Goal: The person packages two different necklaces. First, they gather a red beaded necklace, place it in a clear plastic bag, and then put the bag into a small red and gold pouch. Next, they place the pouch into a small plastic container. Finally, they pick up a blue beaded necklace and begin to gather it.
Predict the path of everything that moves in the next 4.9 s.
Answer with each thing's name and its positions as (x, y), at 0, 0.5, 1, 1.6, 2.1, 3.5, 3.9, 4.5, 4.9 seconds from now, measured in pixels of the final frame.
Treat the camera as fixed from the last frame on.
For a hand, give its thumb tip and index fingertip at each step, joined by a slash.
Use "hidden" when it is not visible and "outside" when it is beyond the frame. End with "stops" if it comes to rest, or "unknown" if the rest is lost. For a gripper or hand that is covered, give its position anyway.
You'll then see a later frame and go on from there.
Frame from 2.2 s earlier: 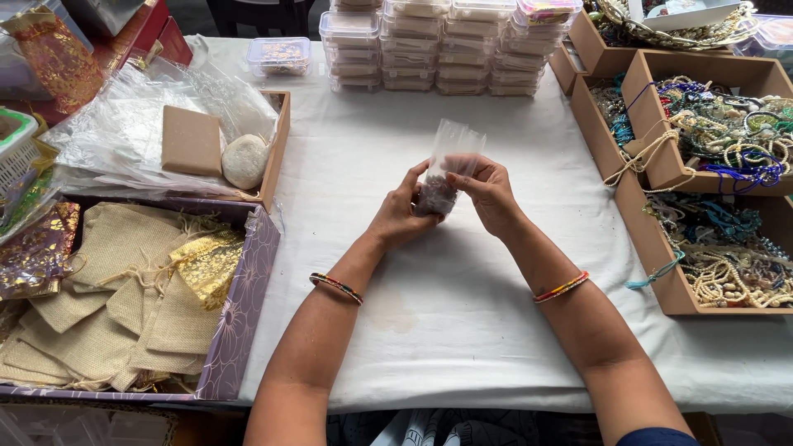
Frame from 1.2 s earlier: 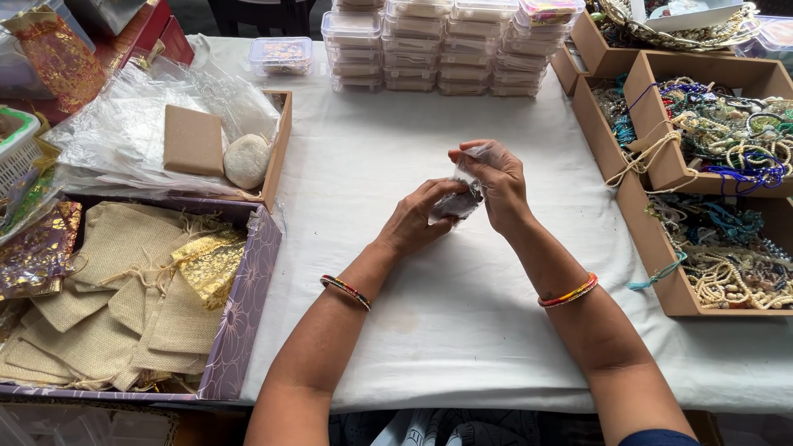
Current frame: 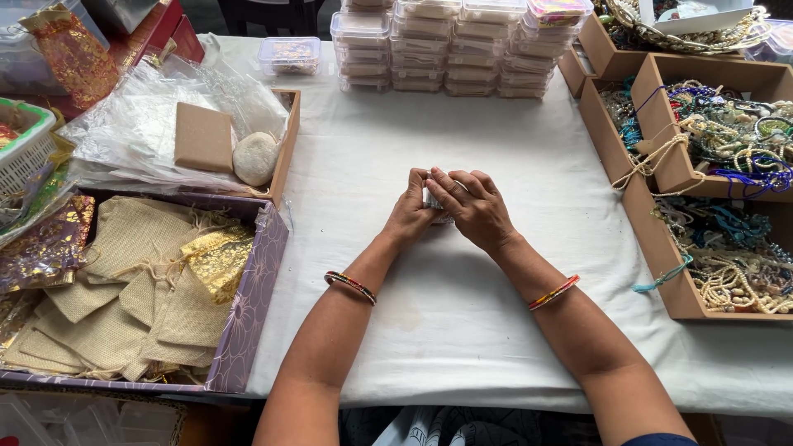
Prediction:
clear plastic bag with red bead necklace: (437, 197) (428, 189) (433, 171) (435, 191) (432, 192) (436, 200) (442, 205) stops
left hand: (452, 205)/(437, 181) (439, 197)/(420, 157) (431, 195)/(419, 146) (449, 212)/(429, 179) (448, 210)/(428, 176) (370, 164)/(350, 139) unknown
right hand: (438, 199)/(427, 180) (438, 198)/(426, 183) (441, 192)/(436, 164) (444, 192)/(439, 177) (435, 201)/(445, 184) (440, 194)/(431, 177) (447, 199)/(439, 182) stops

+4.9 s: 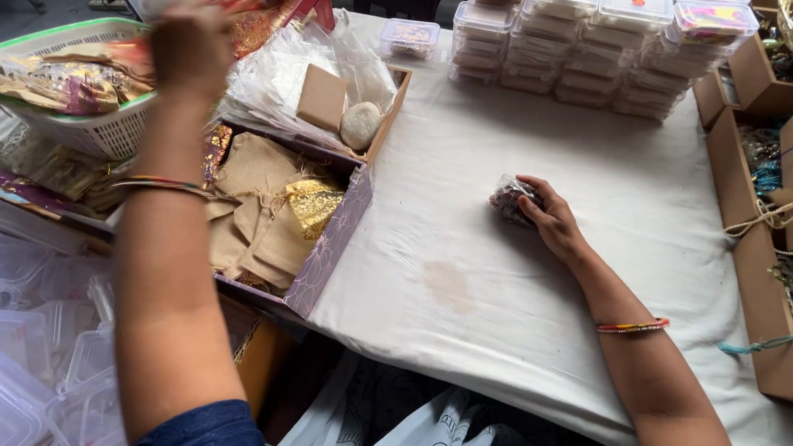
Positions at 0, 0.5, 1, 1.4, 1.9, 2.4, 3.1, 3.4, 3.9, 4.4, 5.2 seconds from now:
clear plastic bag with red bead necklace: (512, 199) (514, 192) (522, 188) (529, 175) (514, 191) (540, 162) hidden hidden hidden hidden hidden
red and gold pouch: (143, 52) (465, 139) (469, 143) (482, 142) (482, 140) (526, 150) (497, 155) (506, 153) (522, 152) (506, 171) (493, 173)
left hand: (215, 34)/(228, 34) (489, 178)/(501, 157) (478, 174)/(485, 172) (480, 192)/(506, 165) (497, 190)/(517, 158) (507, 195)/(522, 170) (495, 195)/(508, 180) (501, 196)/(512, 187) (467, 165)/(452, 128) (468, 173)/(468, 162) (476, 170)/(476, 159)
right hand: (521, 198)/(516, 179) (524, 187)/(519, 170) (527, 186)/(531, 167) (529, 182)/(544, 160) (505, 197)/(517, 175) (543, 183)/(551, 167) (489, 176)/(485, 152) (481, 166)/(478, 145) (508, 151)/(497, 135) (511, 156)/(491, 149) (557, 165)/(566, 137)

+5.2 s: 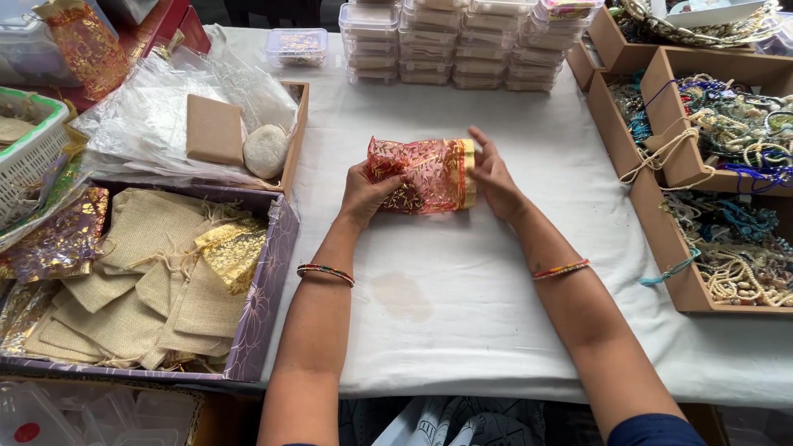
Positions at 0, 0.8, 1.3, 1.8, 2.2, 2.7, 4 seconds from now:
red and gold pouch: (421, 176) (438, 202) (430, 198) (455, 192) (468, 183) (433, 188) (437, 204)
left hand: (405, 177)/(402, 166) (417, 198)/(417, 192) (407, 189)/(395, 177) (426, 220)/(431, 178) (455, 213)/(472, 194) (420, 195)/(429, 187) (441, 227)/(440, 184)
right hand: (477, 157)/(478, 129) (477, 219)/(467, 207) (469, 204)/(477, 176) (484, 168)/(483, 152) (489, 158)/(494, 152) (438, 211)/(435, 205) (435, 230)/(438, 175)

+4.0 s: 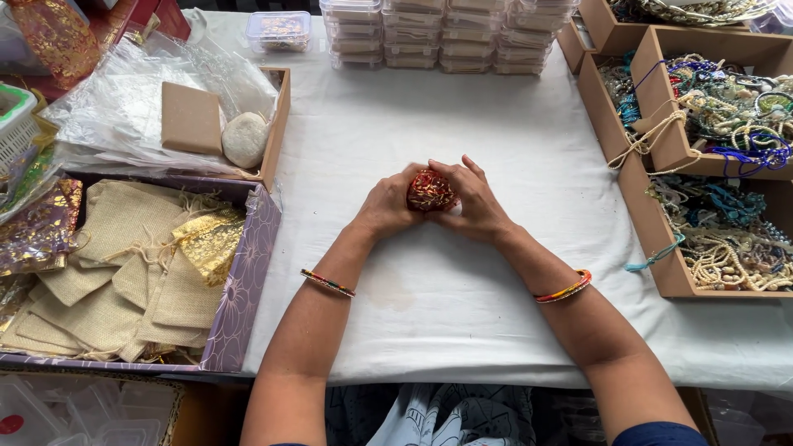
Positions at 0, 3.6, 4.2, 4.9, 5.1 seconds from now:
red and gold pouch: (430, 192) (452, 196) (441, 205) (450, 189) (443, 191)
small clear plastic container: hidden (279, 59) (419, 165) (450, 183) (447, 187)
left hand: (435, 216)/(433, 172) (280, 48)/(296, 39) (372, 124)/(390, 169) (422, 196)/(407, 155) (413, 197)/(411, 156)
right hand: (428, 219)/(430, 163) (459, 204)/(459, 187) (441, 229)/(451, 200) (461, 191)/(466, 168) (459, 181)/(462, 180)

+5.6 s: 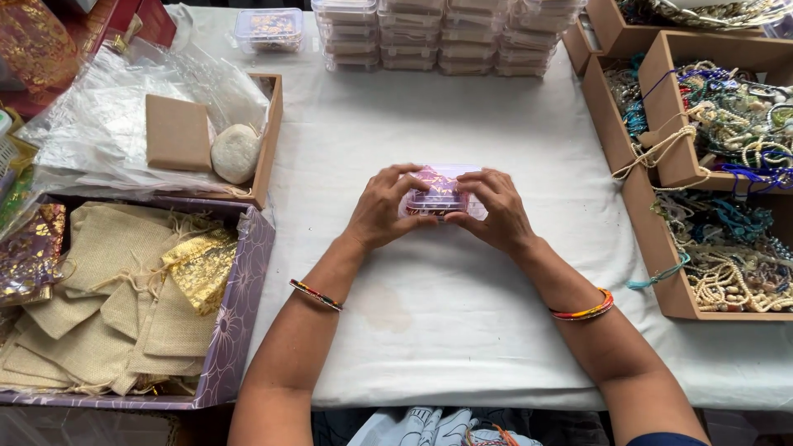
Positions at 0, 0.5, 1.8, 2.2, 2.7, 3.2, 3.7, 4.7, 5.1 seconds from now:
red and gold pouch: (437, 195) (441, 192) (439, 191) (441, 190) (440, 189) (442, 188) (442, 188) outside (272, 20)
small clear plastic container: (442, 193) (444, 192) (443, 191) (445, 190) (441, 190) (445, 188) (447, 188) outside (268, 23)
left hand: (431, 227)/(422, 189) (424, 208)/(420, 186) (432, 205)/(432, 169) (434, 210)/(424, 161) (434, 206)/(427, 176) (433, 205)/(420, 167) (434, 206)/(423, 164) outside (280, 45)/(253, 16)
right hand: (445, 217)/(462, 181) (456, 222)/(456, 186) (460, 209)/(459, 176) (463, 211)/(465, 175) (461, 212)/(458, 175) (461, 208)/(470, 163) (460, 207)/(469, 168) (446, 214)/(442, 203) (445, 217)/(441, 204)

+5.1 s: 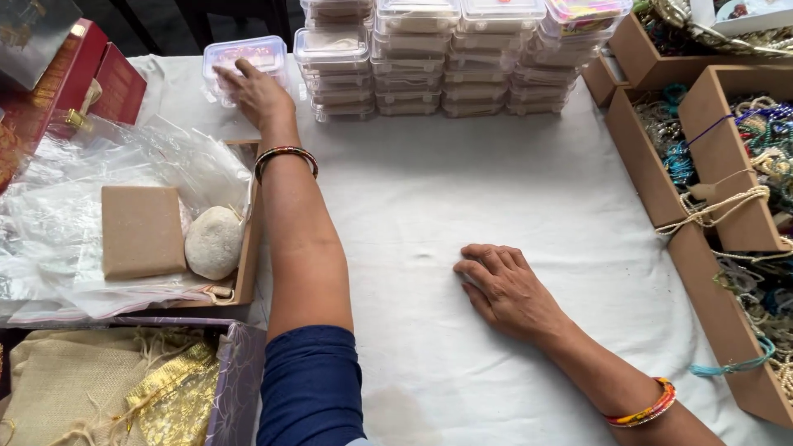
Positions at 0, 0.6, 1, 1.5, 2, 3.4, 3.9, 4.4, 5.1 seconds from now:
blue beaded necklace with tassel: hidden hidden hidden hidden outside (523, 270) (488, 299) (410, 258) (426, 250)
green cord necklace with white pendant: hidden hidden hidden hidden hidden (728, 278) outside (690, 287) outside
left hand: (261, 85)/(228, 56) (255, 66)/(213, 61) (273, 55)/(214, 46) (416, 212)/(400, 191) (408, 216)/(402, 206) (480, 294)/(476, 246) (508, 277)/(509, 262) (370, 197)/(374, 191) (431, 247)/(431, 237)
right hand: (464, 287)/(457, 270) (466, 287)/(459, 269) (463, 289)/(459, 269) (488, 313)/(485, 287) outside (547, 272)/(559, 270) (640, 282)/(658, 251) outside outside

